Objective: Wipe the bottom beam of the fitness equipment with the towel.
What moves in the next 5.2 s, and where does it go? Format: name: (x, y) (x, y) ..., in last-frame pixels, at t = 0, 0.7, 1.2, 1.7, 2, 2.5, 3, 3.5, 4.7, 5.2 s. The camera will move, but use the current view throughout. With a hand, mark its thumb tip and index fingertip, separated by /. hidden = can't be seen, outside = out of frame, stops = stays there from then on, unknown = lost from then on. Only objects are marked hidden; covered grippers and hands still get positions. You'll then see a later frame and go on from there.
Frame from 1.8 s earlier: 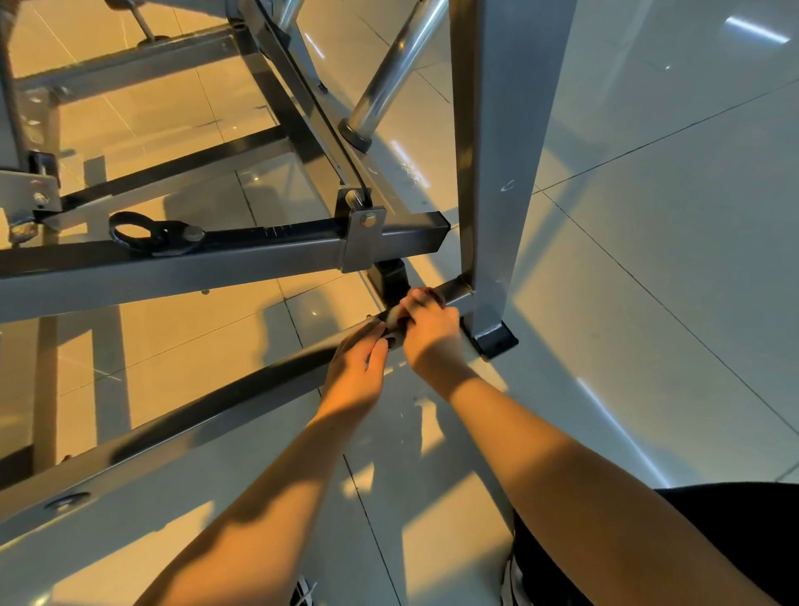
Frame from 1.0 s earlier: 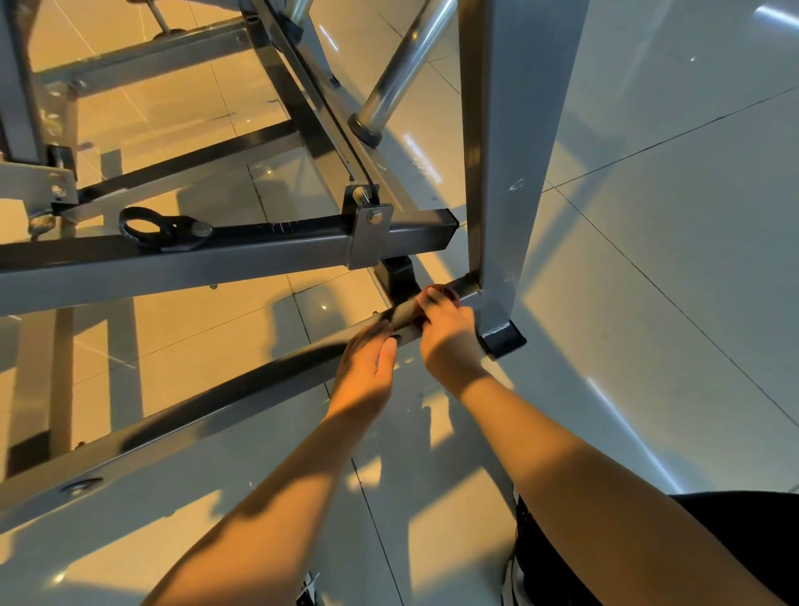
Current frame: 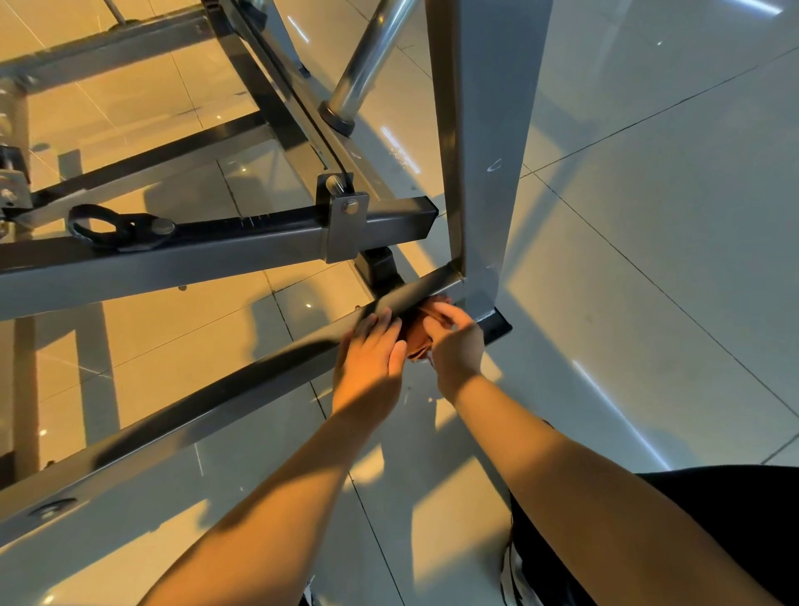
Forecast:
reddish-brown towel: (423, 330) (424, 335) (418, 333) (419, 330) (418, 329) (428, 312) (387, 309) (398, 435) (455, 358) (425, 330)
left hand: (397, 339)/(394, 313) (396, 334)/(395, 313) (392, 335)/(390, 311) (391, 333)/(391, 312) (391, 336)/(390, 314) (375, 342)/(374, 321) (364, 354)/(363, 330) (391, 442)/(385, 409) (431, 334)/(429, 317) (416, 329)/(411, 305)
right hand: (428, 318)/(421, 304) (430, 322)/(425, 308) (420, 327)/(411, 310) (424, 325)/(418, 303) (422, 328)/(421, 305) (442, 306)/(435, 288) (387, 315)/(390, 298) (416, 419)/(387, 404) (466, 342)/(462, 332) (425, 324)/(415, 321)

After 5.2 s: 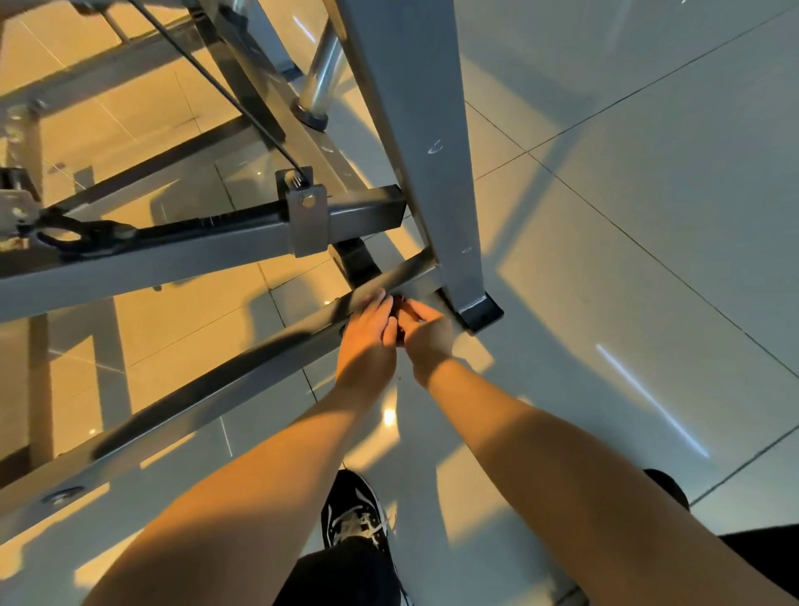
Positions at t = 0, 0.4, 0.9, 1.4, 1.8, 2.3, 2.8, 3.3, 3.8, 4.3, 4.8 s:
reddish-brown towel: (399, 319) (394, 323) (450, 327) (421, 295) (456, 241) (455, 245) (460, 252) (460, 261) (451, 279) (446, 282) (448, 205)
left hand: (388, 318)/(385, 295) (384, 318)/(384, 296) (386, 314)/(386, 299) (392, 306)/(393, 291) (441, 261)/(444, 233) (444, 262)/(437, 231) (448, 268)/(448, 234) (434, 234)/(434, 246) (433, 240)/(439, 250) (438, 257)/(446, 250) (416, 189)/(414, 176)
right hand: (400, 313)/(388, 310) (395, 320)/(380, 312) (464, 328)/(458, 310) (439, 293)/(441, 278) (473, 237)/(477, 216) (462, 251)/(461, 233) (463, 258)/(460, 241) (477, 266)/(472, 249) (459, 283)/(453, 262) (451, 281)/(444, 259) (465, 200)/(460, 169)

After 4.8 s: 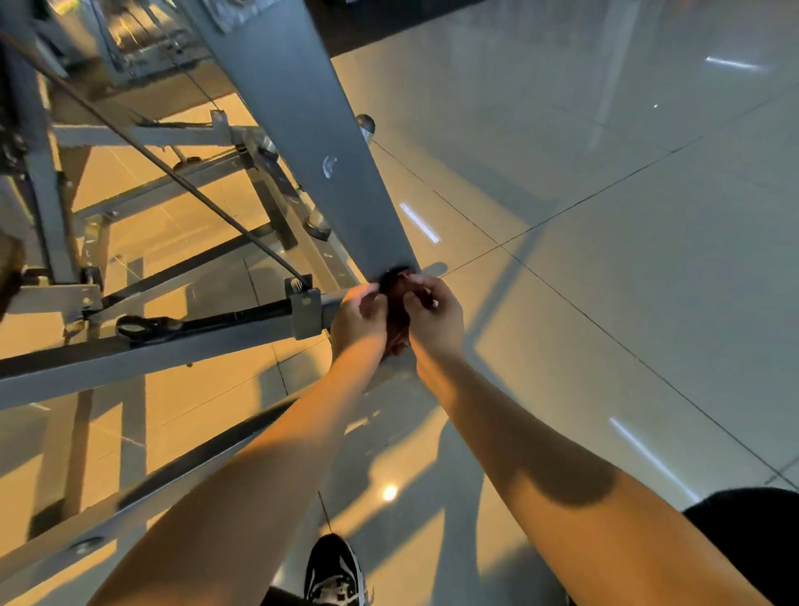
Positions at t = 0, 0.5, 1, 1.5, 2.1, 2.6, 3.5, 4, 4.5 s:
reddish-brown towel: (398, 307) (398, 301) (381, 294) (379, 282) (387, 303) (394, 303) (322, 155) (341, 189) (351, 215)
left hand: (378, 295)/(379, 285) (358, 274)/(350, 267) (357, 266)/(356, 263) (360, 259)/(358, 259) (356, 260)/(353, 261) (358, 258)/(354, 261) (320, 192)/(310, 178) (316, 189)/(303, 171) (305, 190)/(300, 175)
right hand: (411, 304)/(405, 284) (412, 285)/(400, 270) (393, 274)/(382, 262) (385, 260)/(378, 247) (397, 289)/(393, 277) (401, 288)/(393, 275) (327, 169)/(311, 148) (348, 189)/(336, 172) (360, 203)/(345, 190)

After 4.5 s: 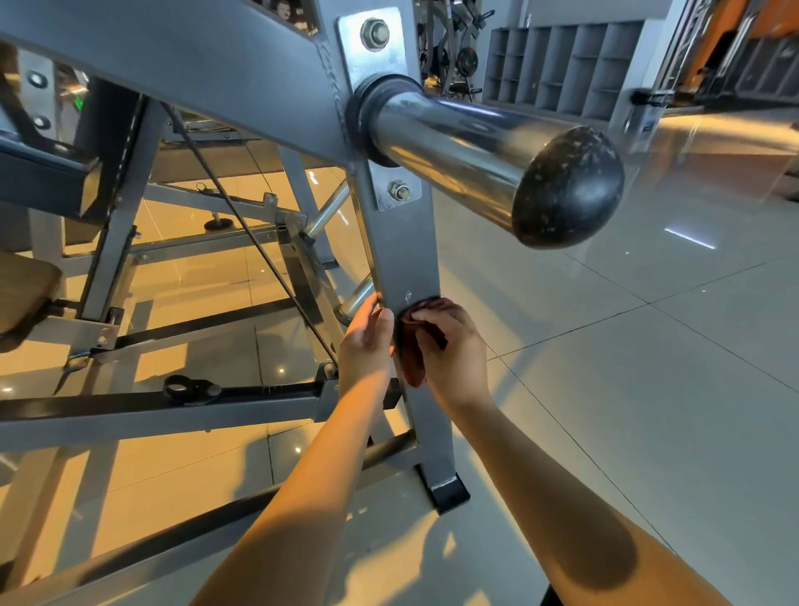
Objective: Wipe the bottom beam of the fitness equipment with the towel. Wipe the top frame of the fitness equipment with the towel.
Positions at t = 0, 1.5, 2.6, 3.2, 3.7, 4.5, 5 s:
reddish-brown towel: (417, 335) (415, 315) (413, 455) (279, 481) (133, 346) outside (246, 33)
left hand: (385, 308)/(377, 293) (387, 308)/(377, 295) (400, 431)/(407, 417) (268, 444)/(256, 447) (139, 240)/(153, 318) outside (258, 10)/(258, 36)
right hand: (427, 327)/(417, 315) (424, 306)/(413, 287) (444, 444)/(414, 419) (304, 433)/(292, 427) (185, 311)/(185, 302) outside outside/(330, 2)

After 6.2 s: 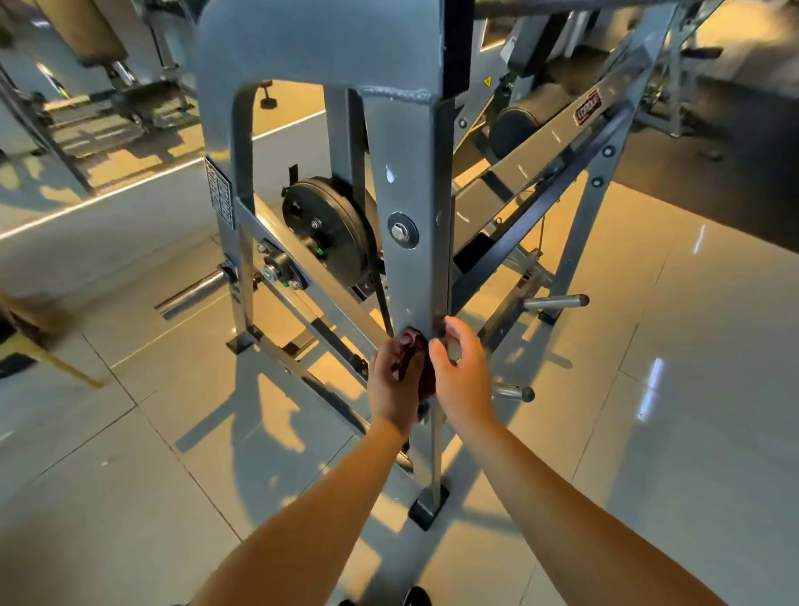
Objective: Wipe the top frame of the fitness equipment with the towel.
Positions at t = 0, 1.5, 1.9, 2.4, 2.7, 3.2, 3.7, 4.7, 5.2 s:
reddish-brown towel: (415, 357) (434, 357) (420, 340) (423, 338) (405, 271) (398, 218) (398, 210) (379, 195) (373, 170)
left hand: (418, 352)/(415, 340) (428, 365)/(413, 333) (418, 351)/(402, 319) (422, 337)/(407, 311) (388, 274)/(379, 237) (383, 211)/(370, 168) (405, 228)/(396, 176) (412, 212)/(396, 147) (411, 187)/(399, 127)
right hand: (437, 339)/(444, 316) (437, 315)/(446, 286) (434, 315)/(441, 291) (439, 314)/(443, 294) (454, 243)/(465, 211) (426, 199)/(431, 182) (431, 200)/(437, 181) (438, 165)/(440, 154) (431, 188)/(441, 162)

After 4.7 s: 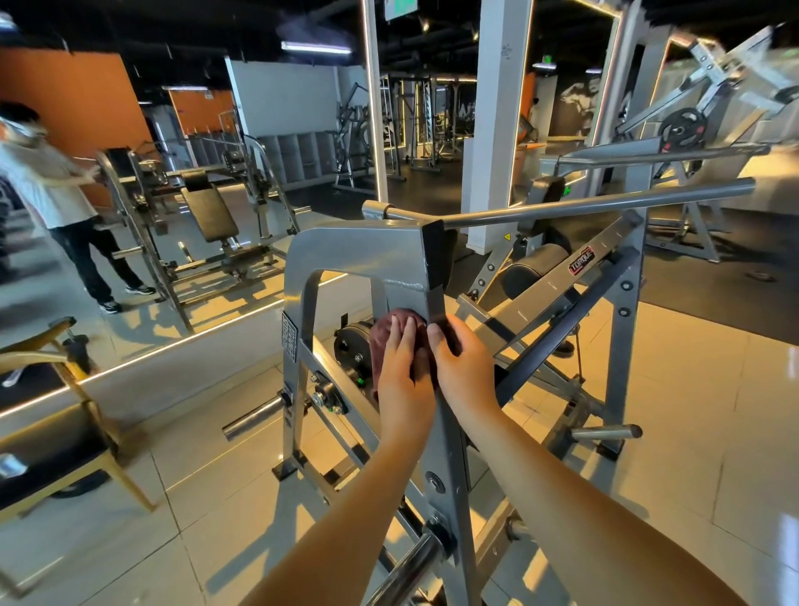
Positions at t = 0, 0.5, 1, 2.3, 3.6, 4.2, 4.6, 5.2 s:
reddish-brown towel: (395, 345) (389, 330) (393, 342) (452, 343) (455, 403) (450, 376) (457, 386) (450, 389)
left hand: (419, 356)/(405, 315) (416, 340)/(406, 304) (422, 354)/(409, 318) (447, 395)/(429, 382) (436, 408)/(448, 390) (439, 406)/(450, 386) (440, 409)/(446, 388) (441, 415)/(452, 399)
right hand: (433, 325)/(439, 315) (430, 340)/(439, 320) (434, 342)/(446, 319) (450, 350)/(445, 326) (453, 398)/(444, 386) (453, 361)/(446, 344) (458, 370)/(453, 353) (452, 372)/(444, 356)

